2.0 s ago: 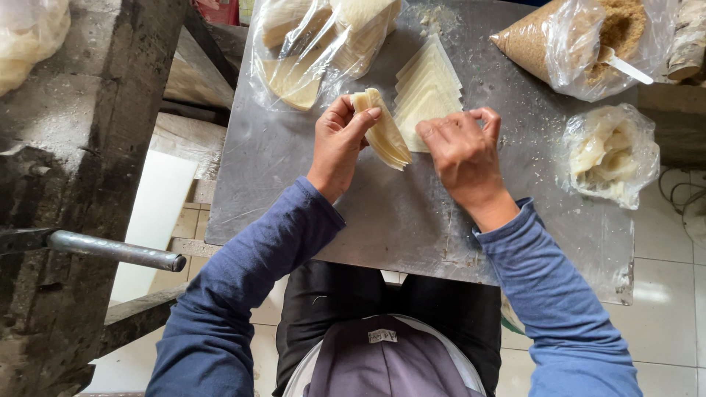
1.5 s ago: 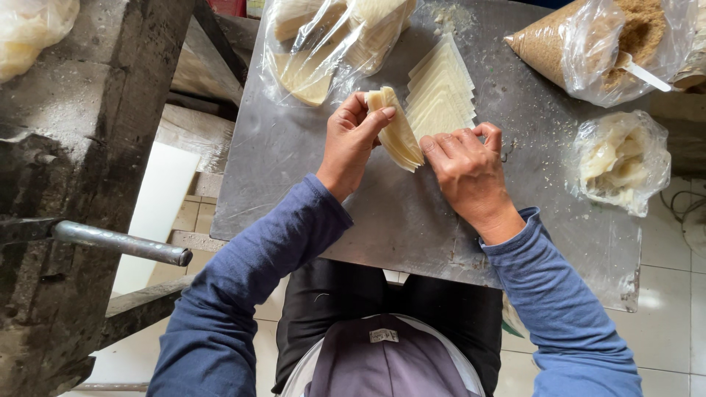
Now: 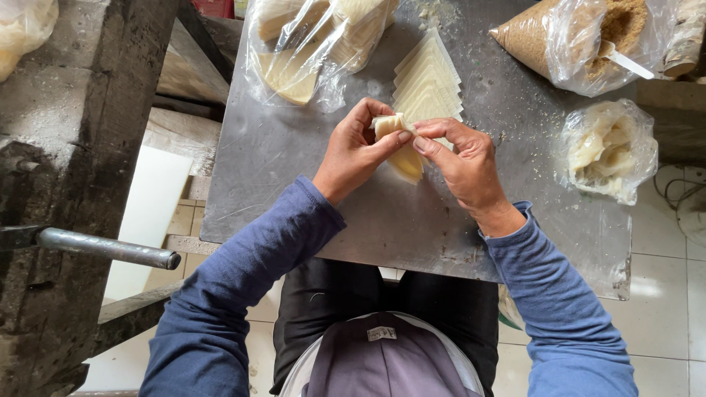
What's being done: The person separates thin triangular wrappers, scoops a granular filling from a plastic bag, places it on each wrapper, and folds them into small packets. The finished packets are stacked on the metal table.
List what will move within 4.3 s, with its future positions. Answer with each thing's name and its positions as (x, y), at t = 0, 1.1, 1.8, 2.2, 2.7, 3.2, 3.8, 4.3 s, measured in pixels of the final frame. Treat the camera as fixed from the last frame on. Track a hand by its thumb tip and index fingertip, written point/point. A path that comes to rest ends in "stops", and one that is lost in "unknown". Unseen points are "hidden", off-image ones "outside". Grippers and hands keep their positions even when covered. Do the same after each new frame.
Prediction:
stack of thin triangular wrappers: (398, 143) (381, 125) (388, 129) (407, 150) (401, 147) (379, 120) (378, 122) (407, 145)
thin triangular wrapper: (410, 129) (429, 125) (432, 135) (432, 135) hidden hidden hidden hidden
thin triangular wrapper: hidden hidden hidden hidden (439, 133) (427, 137) (428, 138) (439, 154)
left hand: (405, 134)/(395, 119) (371, 104)/(361, 95) (382, 114)/(375, 100) (406, 140)/(405, 122) (399, 130)/(396, 116) (371, 97)/(366, 89) (374, 102)/(369, 92) (403, 133)/(402, 118)
right hand: (419, 143)/(415, 136) (424, 150)/(416, 140) (435, 142)/(431, 134) (422, 148)/(428, 134) (448, 130)/(447, 124) (433, 135)/(433, 128) (422, 158)/(417, 150) (411, 157)/(426, 129)

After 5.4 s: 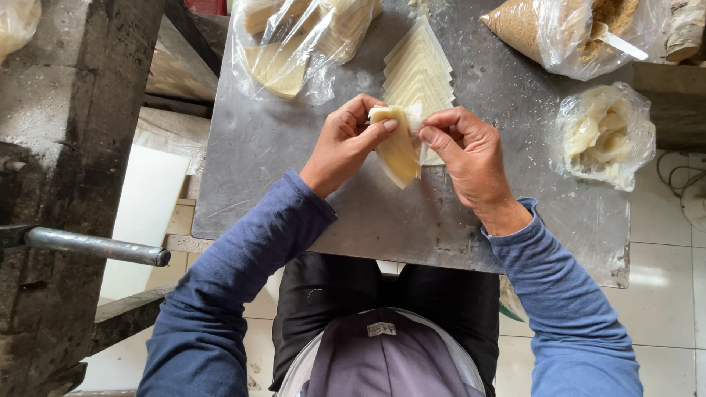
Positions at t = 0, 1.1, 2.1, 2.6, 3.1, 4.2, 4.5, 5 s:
stack of thin triangular wrappers: (396, 146) (363, 112) (399, 153) (396, 149) (401, 150) (365, 102) (369, 108) (389, 142)
thin triangular wrapper: (415, 126) (414, 136) (424, 156) (424, 156) hidden hidden hidden hidden
thin triangular wrapper: hidden hidden hidden (414, 136) (419, 141) (412, 145) (409, 161) (409, 161)
left hand: (390, 123)/(390, 117) (349, 83)/(349, 82) (400, 138)/(399, 126) (401, 140)/(397, 123) (399, 137)/(400, 126) (348, 80)/(348, 76) (358, 89)/(357, 83) (390, 124)/(389, 115)
right hand: (428, 134)/(428, 124) (417, 162)/(408, 155) (425, 137)/(426, 123) (427, 143)/(422, 135) (423, 143)/(422, 136) (412, 174)/(407, 163) (407, 175)/(407, 157) (410, 130)/(407, 120)

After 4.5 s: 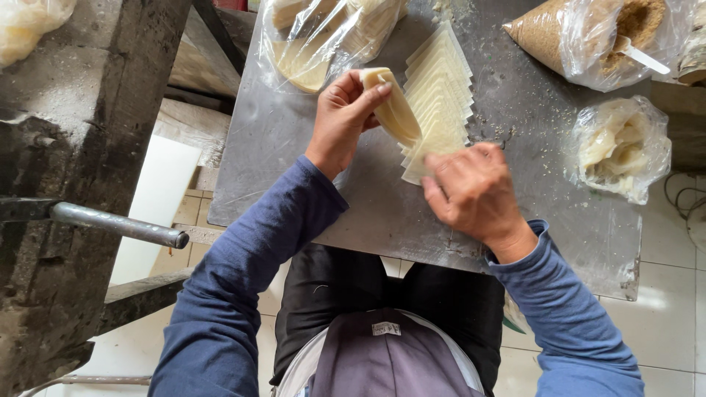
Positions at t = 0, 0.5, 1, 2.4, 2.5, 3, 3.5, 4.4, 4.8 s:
stack of thin triangular wrappers: (394, 108) (411, 143) (389, 109) (410, 124) (415, 130) (421, 121) (420, 119) (408, 111) (396, 103)
thin triangular wrapper: hidden hidden (437, 154) (432, 171) (432, 171) (432, 171) (432, 171) (432, 171) hidden
thin triangular wrapper: hidden hidden hidden hidden hidden hidden hidden (483, 102) (436, 164)
left hand: (385, 88)/(383, 82) (414, 124)/(413, 115) (380, 84)/(377, 80) (401, 103)/(402, 100) (407, 111)/(409, 105) (415, 132)/(415, 123) (417, 133)/(418, 124) (391, 94)/(386, 98) (383, 86)/(376, 89)
right hand: (428, 175)/(429, 158) (433, 132)/(431, 122) (461, 143)/(460, 135) (439, 142)/(449, 126) (420, 143)/(433, 115) (411, 151)/(433, 117) (422, 149)/(428, 141) (509, 106)/(510, 95) (462, 170)/(452, 162)

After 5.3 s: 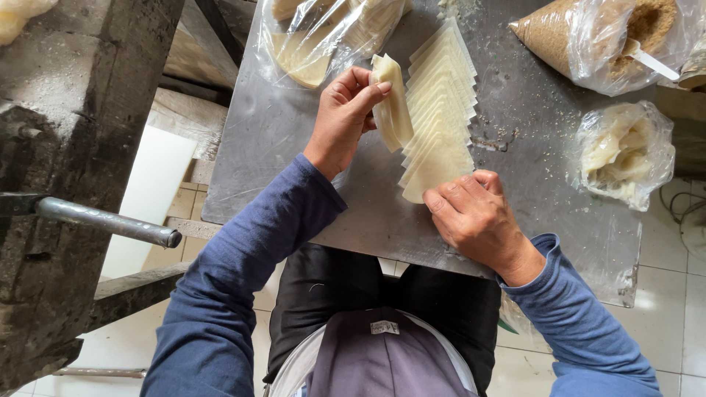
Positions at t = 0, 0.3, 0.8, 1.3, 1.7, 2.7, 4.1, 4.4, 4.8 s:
stack of thin triangular wrappers: (392, 104) (396, 105) (417, 130) (412, 129) (402, 106) (425, 116) (396, 89) stops
thin triangular wrapper: hidden hidden hidden (457, 123) (439, 179) (437, 190) hidden hidden hidden
left hand: (384, 85)/(378, 88) (389, 87)/(382, 91) (420, 124)/(412, 121) (410, 110)/(405, 112) (393, 83)/(386, 89) (406, 100)/(419, 99) (382, 75)/(388, 71) stops
right hand: (436, 202)/(428, 194) (432, 205)/(425, 194) (419, 147)/(434, 113) (470, 129)/(469, 119) (467, 171)/(464, 160) (431, 132)/(444, 103) (475, 186)/(466, 178) (452, 226)/(442, 205) (449, 229)/(441, 207)

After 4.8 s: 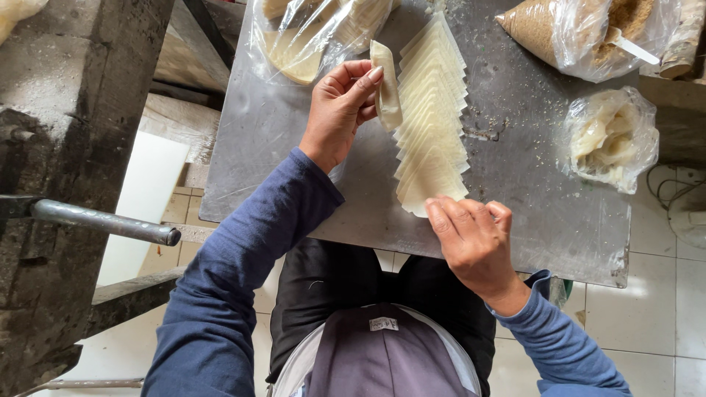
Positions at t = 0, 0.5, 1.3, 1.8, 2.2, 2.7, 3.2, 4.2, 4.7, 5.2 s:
stack of thin triangular wrappers: (386, 86) (387, 88) (388, 89) (389, 90) (390, 91) (408, 94) (385, 94) hidden hidden hidden
thin triangular wrapper: (432, 187) (431, 197) (435, 202) (435, 202) (439, 204) (439, 204) (439, 204) hidden hidden hidden
thin triangular wrapper: hidden hidden hidden hidden hidden hidden (449, 114) (437, 202) (437, 212) (437, 212)
thin triangular wrapper: hidden hidden hidden hidden hidden hidden hidden (379, 89) (413, 125) (414, 137)
left hand: (374, 71)/(378, 69) (377, 74)/(378, 71) (378, 76)/(380, 73) (379, 78)/(380, 74) (382, 80)/(385, 76) (401, 104)/(402, 101) (369, 71)/(369, 77) (364, 65)/(363, 70) (407, 111)/(424, 112) (402, 107)/(432, 94)
right hand: (442, 220)/(433, 198) (436, 226)/(440, 202) (460, 209)/(471, 195) (464, 203)/(473, 195) (481, 191)/(483, 183) (400, 124)/(411, 93) (469, 115)/(469, 103) (437, 232)/(429, 209) (429, 150)/(431, 118) (408, 139)/(435, 115)

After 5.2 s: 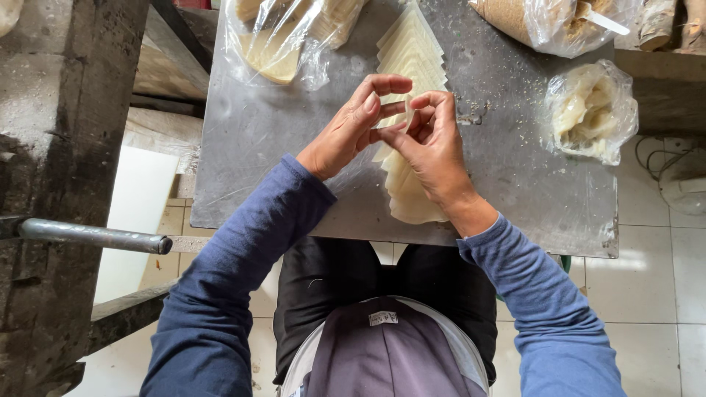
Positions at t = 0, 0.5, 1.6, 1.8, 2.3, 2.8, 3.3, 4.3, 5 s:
thin triangular wrapper: (395, 127) (443, 126) (427, 194) (425, 193) (424, 202) stops
small dab of pale paste: hidden hidden hidden hidden hidden hidden (545, 134) (415, 165) (419, 164)
left hand: (375, 97)/(407, 83) (378, 89)/(379, 73) (400, 196)/(388, 100) (407, 228)/(409, 166) (410, 210)/(401, 205) (408, 206)/(407, 199) (409, 206)/(407, 197) (414, 184)/(398, 168) (414, 184)/(391, 143)
right hand: (389, 130)/(413, 103) (461, 114)/(466, 98) (416, 227)/(410, 199) (408, 227)/(412, 204) (492, 191)/(487, 181) (584, 153)/(567, 125) (568, 154)/(544, 142) (449, 185)/(419, 164) (455, 149)/(426, 136)

